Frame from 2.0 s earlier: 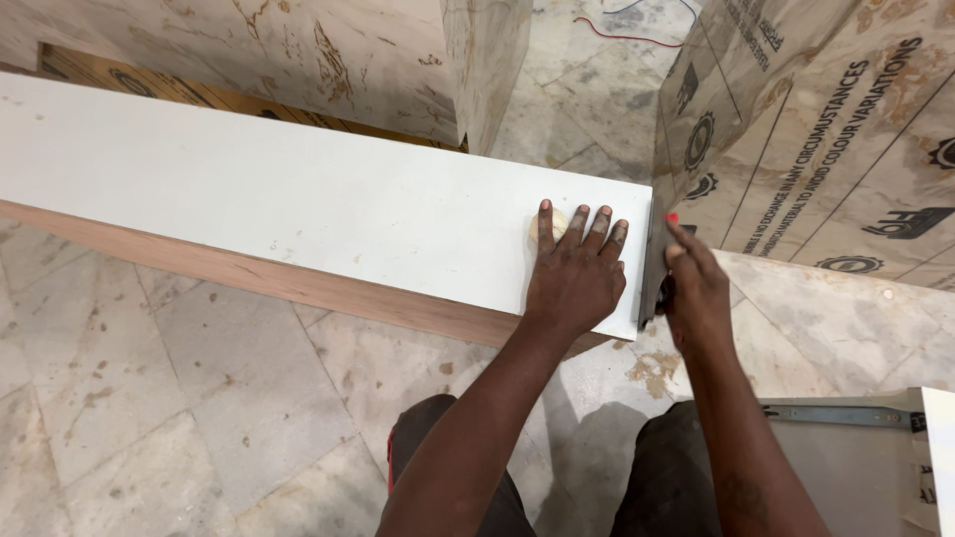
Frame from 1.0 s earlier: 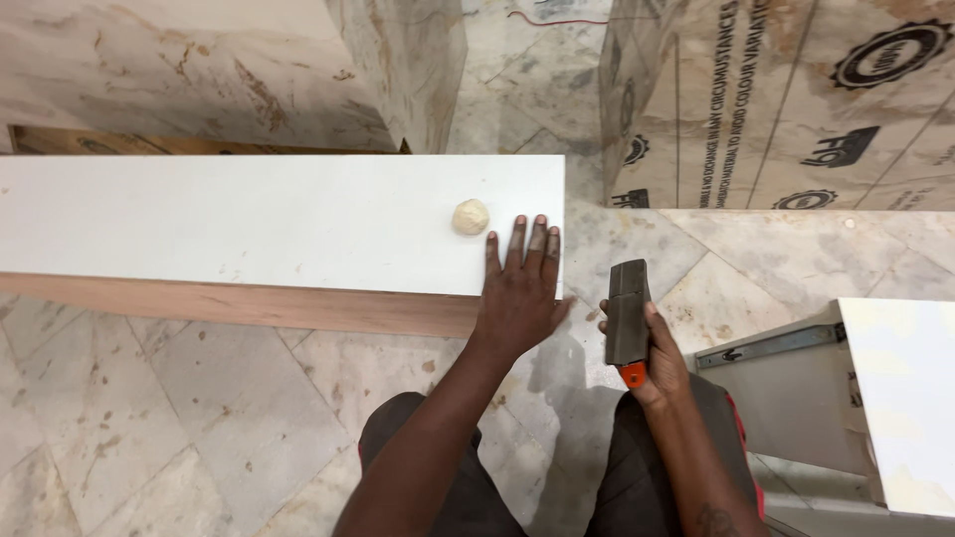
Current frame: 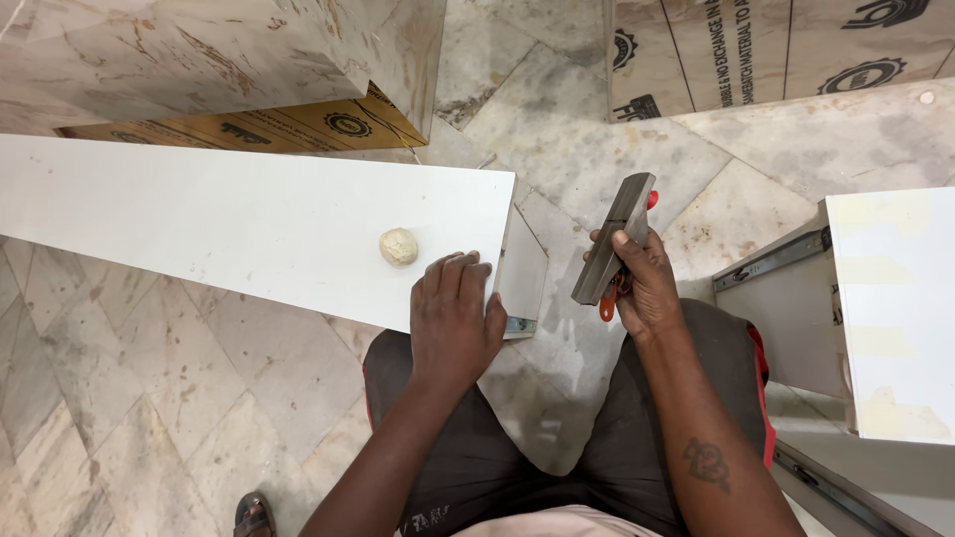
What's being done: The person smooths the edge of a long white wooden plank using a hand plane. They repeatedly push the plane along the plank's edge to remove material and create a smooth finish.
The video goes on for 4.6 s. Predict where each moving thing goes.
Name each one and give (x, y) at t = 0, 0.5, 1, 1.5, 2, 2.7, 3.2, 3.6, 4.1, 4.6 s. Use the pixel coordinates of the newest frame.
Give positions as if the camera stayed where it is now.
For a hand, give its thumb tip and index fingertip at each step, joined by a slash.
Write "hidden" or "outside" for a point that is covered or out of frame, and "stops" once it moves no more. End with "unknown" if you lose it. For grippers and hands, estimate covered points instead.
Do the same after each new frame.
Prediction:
metal hand plane with red knob: (616, 239) (613, 245) (588, 306) (579, 266) (545, 174) (548, 164) (544, 156) (545, 158) (543, 157) (543, 202)
left hand: (495, 298)/(483, 268) (500, 249)/(486, 256) (564, 264)/(597, 279) (590, 246)/(568, 215) (498, 187)/(514, 160) (504, 183)/(523, 162) stops
right hand: (619, 232)/(615, 220) (615, 237)/(606, 230) (580, 331)/(587, 294) (582, 276)/(614, 207) (554, 150)/(559, 116) (554, 144)/(558, 108) (547, 138)/(552, 104) (550, 135)/(555, 103) (546, 136)/(554, 102) (546, 170)/(559, 141)

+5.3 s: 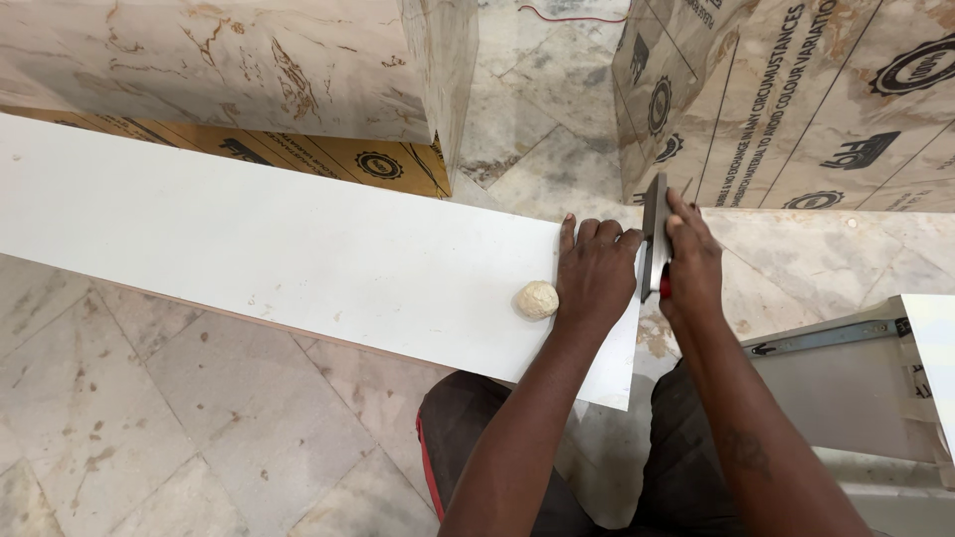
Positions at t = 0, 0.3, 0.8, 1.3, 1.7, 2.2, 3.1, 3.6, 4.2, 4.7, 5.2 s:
metal hand plane with red knob: (655, 239) (655, 235) (653, 246) (643, 297) (657, 352) (643, 339) (660, 330) (656, 333) (651, 247) (654, 226) (657, 224)
left hand: (624, 249)/(635, 235) (625, 248)/(636, 232) (624, 248)/(632, 233) (623, 246)/(629, 233) (620, 246)/(630, 229) (621, 272)/(604, 237) (608, 327)/(600, 290) (614, 238)/(601, 235) (625, 246)/(632, 242) (633, 239)/(641, 231) (632, 239)/(643, 230)
right hand: (672, 224)/(668, 196) (673, 222)/(669, 193) (669, 236)/(666, 206) (659, 288)/(658, 258) (679, 341)/(674, 312) (656, 327)/(650, 300) (677, 319)/(667, 294) (672, 322)/(659, 299) (671, 237)/(654, 204) (678, 209)/(663, 181) (679, 208)/(668, 179)

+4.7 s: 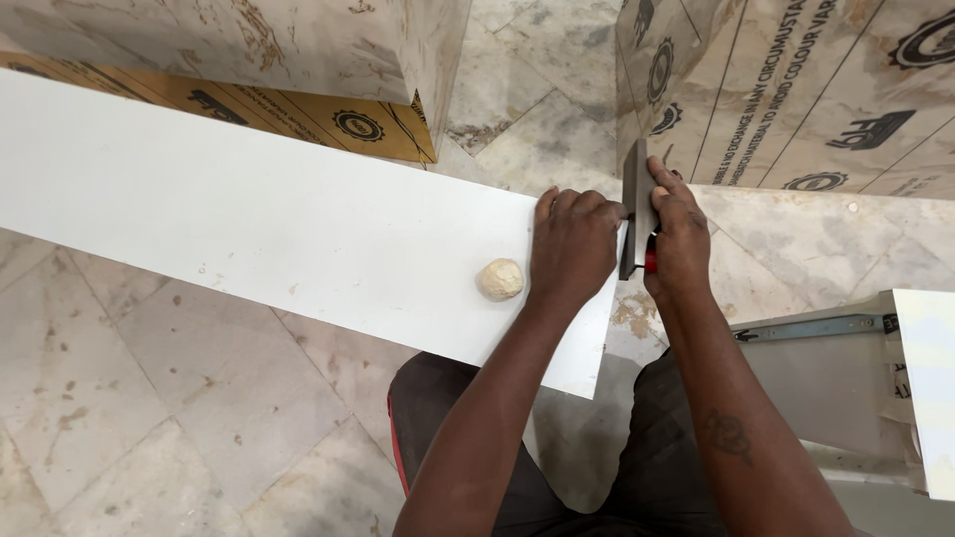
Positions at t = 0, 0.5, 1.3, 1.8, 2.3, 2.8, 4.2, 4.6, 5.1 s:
metal hand plane with red knob: (637, 210) (640, 208) (643, 205) (645, 211) (645, 205) (640, 237) (640, 256) (636, 293) (632, 303)
right hand: (662, 193)/(650, 163) (663, 192)/(655, 161) (666, 191)/(658, 158) (667, 201)/(660, 167) (670, 192)/(661, 160) (663, 225)/(659, 189) (660, 248)/(655, 213) (652, 288)/(651, 252) (652, 294)/(647, 257)

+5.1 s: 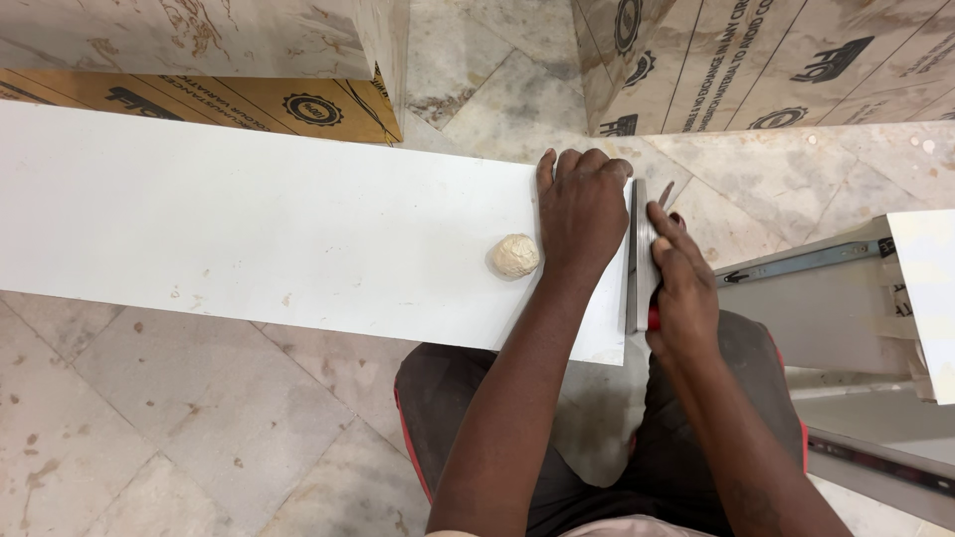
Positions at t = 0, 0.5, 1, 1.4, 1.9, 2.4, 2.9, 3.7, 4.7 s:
metal hand plane with red knob: (640, 257) (639, 299) (643, 269) (639, 319) (642, 301) (640, 315) (640, 324) (665, 376) (627, 381)
left hand: (612, 180)/(623, 168) (611, 182)/(624, 170) (613, 180)/(626, 168) (612, 179)/(627, 167) (614, 181)/(628, 167) (610, 181)/(625, 170) (609, 180)/(624, 170) (624, 305)/(597, 229) (557, 251)/(546, 214)
right hand: (661, 244)/(649, 207) (659, 290)/(648, 248) (664, 260)/(654, 220) (662, 315)/(654, 271) (663, 292)/(654, 251) (662, 307)/(652, 265) (660, 316)/(651, 274) (685, 369)/(704, 311) (638, 370)/(636, 327)

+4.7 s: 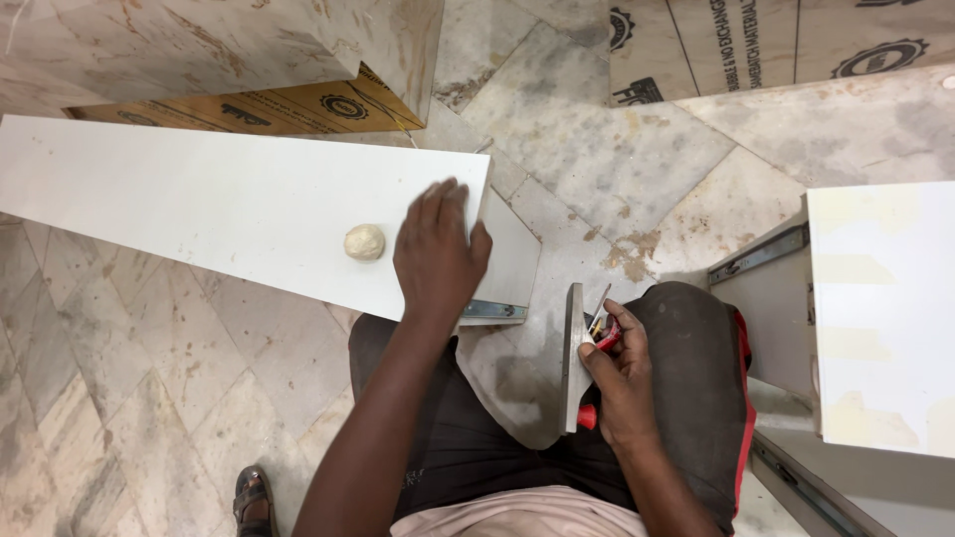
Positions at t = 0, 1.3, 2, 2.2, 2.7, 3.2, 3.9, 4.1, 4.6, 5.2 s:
metal hand plane with red knob: (579, 358) (571, 356) (594, 328) (582, 236) (531, 148) (542, 133) (551, 131) (553, 132) (538, 164) (556, 116)
left hand: (474, 227)/(459, 192) (490, 191)/(474, 173) (479, 200)/(477, 188) (469, 198)/(479, 160) (477, 192)/(500, 151) (481, 163)/(499, 140) (486, 157)/(502, 136) (488, 158)/(504, 137) (488, 154)/(504, 141) (493, 155)/(511, 135)
right hand: (586, 348)/(605, 305) (579, 342)/(595, 306) (610, 313)/(617, 281) (604, 210)/(616, 178) (537, 125)/(555, 83) (545, 109)/(562, 62) (554, 110)/(574, 62) (556, 110)/(576, 60) (539, 145)/(563, 91) (560, 90)/(581, 37)

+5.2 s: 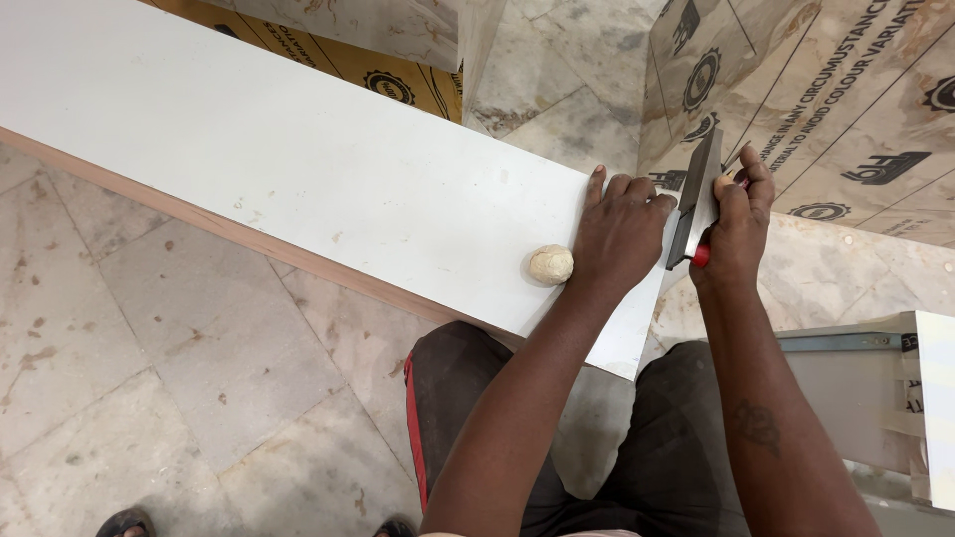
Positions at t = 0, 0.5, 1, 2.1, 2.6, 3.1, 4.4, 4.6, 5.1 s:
metal hand plane with red knob: (697, 200) (694, 202) (687, 227) (695, 213) (693, 222) (689, 239) (630, 432) (642, 423) (615, 441)
left hand: (654, 214)/(668, 202) (655, 214)/(667, 203) (656, 217)/(667, 208) (654, 218)/(672, 207) (657, 216)/(673, 206) (657, 216)/(673, 206) (662, 215)/(672, 202) (670, 251)/(657, 203) (625, 274)/(625, 242)
right hand: (727, 184)/(745, 149) (722, 186)/(741, 151) (715, 210)/(737, 171) (722, 195)/(739, 160) (719, 209)/(740, 170) (714, 229)/(738, 189) (653, 408)/(667, 368) (664, 408)/(673, 373) (630, 425)/(636, 391)

